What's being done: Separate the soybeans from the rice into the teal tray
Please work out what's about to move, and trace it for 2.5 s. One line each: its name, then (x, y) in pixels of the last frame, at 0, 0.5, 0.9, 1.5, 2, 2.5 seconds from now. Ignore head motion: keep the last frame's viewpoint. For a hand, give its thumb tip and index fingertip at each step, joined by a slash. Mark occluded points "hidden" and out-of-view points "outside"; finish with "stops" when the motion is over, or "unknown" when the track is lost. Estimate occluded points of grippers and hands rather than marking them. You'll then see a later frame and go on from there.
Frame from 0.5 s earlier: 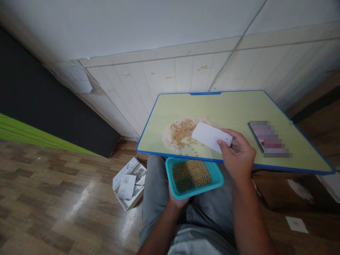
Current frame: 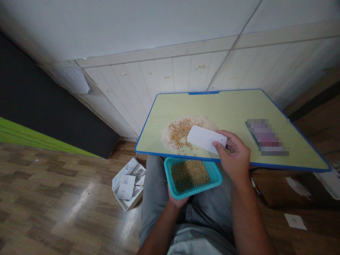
white plastic scraper card: (207, 140) (205, 143) (203, 145) (204, 146) (203, 144) (200, 147)
right hand: (213, 142)/(213, 134) (212, 144)/(212, 136) (211, 145)/(210, 138) (211, 146)/(211, 139) (211, 145)/(209, 138) (208, 148)/(206, 140)

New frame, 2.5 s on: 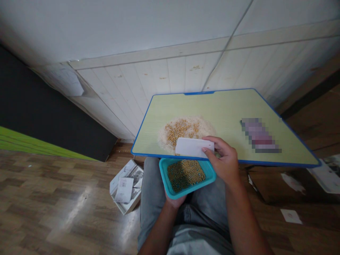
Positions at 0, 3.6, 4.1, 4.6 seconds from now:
white plastic scraper card: (194, 147) (206, 130) (203, 132) (201, 135)
right hand: (203, 148)/(200, 140) (215, 137)/(207, 129) (214, 138)/(204, 132) (212, 140)/(203, 134)

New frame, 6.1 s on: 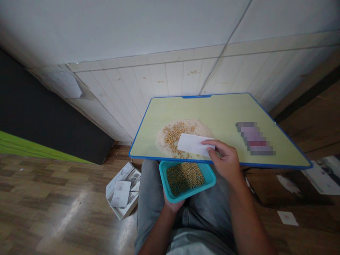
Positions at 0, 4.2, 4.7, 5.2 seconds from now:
white plastic scraper card: (196, 145) (209, 144) (214, 146) (205, 151)
right hand: (207, 148)/(199, 145) (220, 150)/(214, 145) (225, 150)/(220, 146) (216, 152)/(210, 152)

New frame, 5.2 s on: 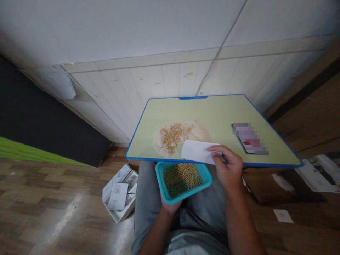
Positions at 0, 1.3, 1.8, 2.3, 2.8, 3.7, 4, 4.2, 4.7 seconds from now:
white plastic scraper card: (201, 152) (198, 140) (201, 121) (198, 124) (195, 128) (191, 132) stops
right hand: (212, 153)/(206, 152) (206, 145)/(200, 139) (208, 125)/(211, 111) (207, 127)/(203, 122) (204, 128)/(200, 123) (200, 131)/(197, 126) stops

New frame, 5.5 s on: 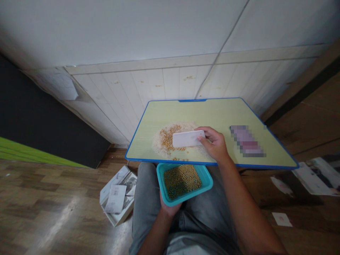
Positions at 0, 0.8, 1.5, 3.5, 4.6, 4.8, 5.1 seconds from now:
white plastic scraper card: (189, 139) (191, 146) (192, 146) (198, 146) (201, 142) stops
right hand: (196, 136)/(194, 132) (199, 144)/(197, 139) (200, 144)/(200, 139) (206, 143)/(205, 137) (209, 140)/(209, 135) (209, 139)/(210, 133) (207, 140)/(208, 134)

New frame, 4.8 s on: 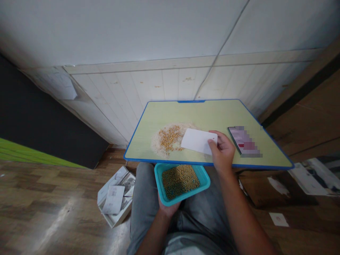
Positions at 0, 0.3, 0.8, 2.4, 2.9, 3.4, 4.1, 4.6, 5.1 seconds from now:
white plastic scraper card: (199, 141) (198, 143) (196, 147) (205, 136) (206, 133) (211, 133) (210, 131) (204, 124) (200, 128)
left hand: (165, 182)/(170, 176) (165, 181)/(171, 176) (165, 180)/(172, 175) (166, 179)/(173, 176) (167, 179)/(173, 176) (166, 180)/(171, 176) (168, 178)/(175, 170) (166, 176)/(174, 171) unknown
right hand: (207, 140)/(208, 134) (206, 140)/(206, 135) (203, 143)/(202, 138) (213, 137)/(216, 132) (216, 136)/(217, 128) (216, 140)/(231, 129) (212, 137)/(227, 129) (209, 128)/(217, 117) (206, 132)/(210, 120)

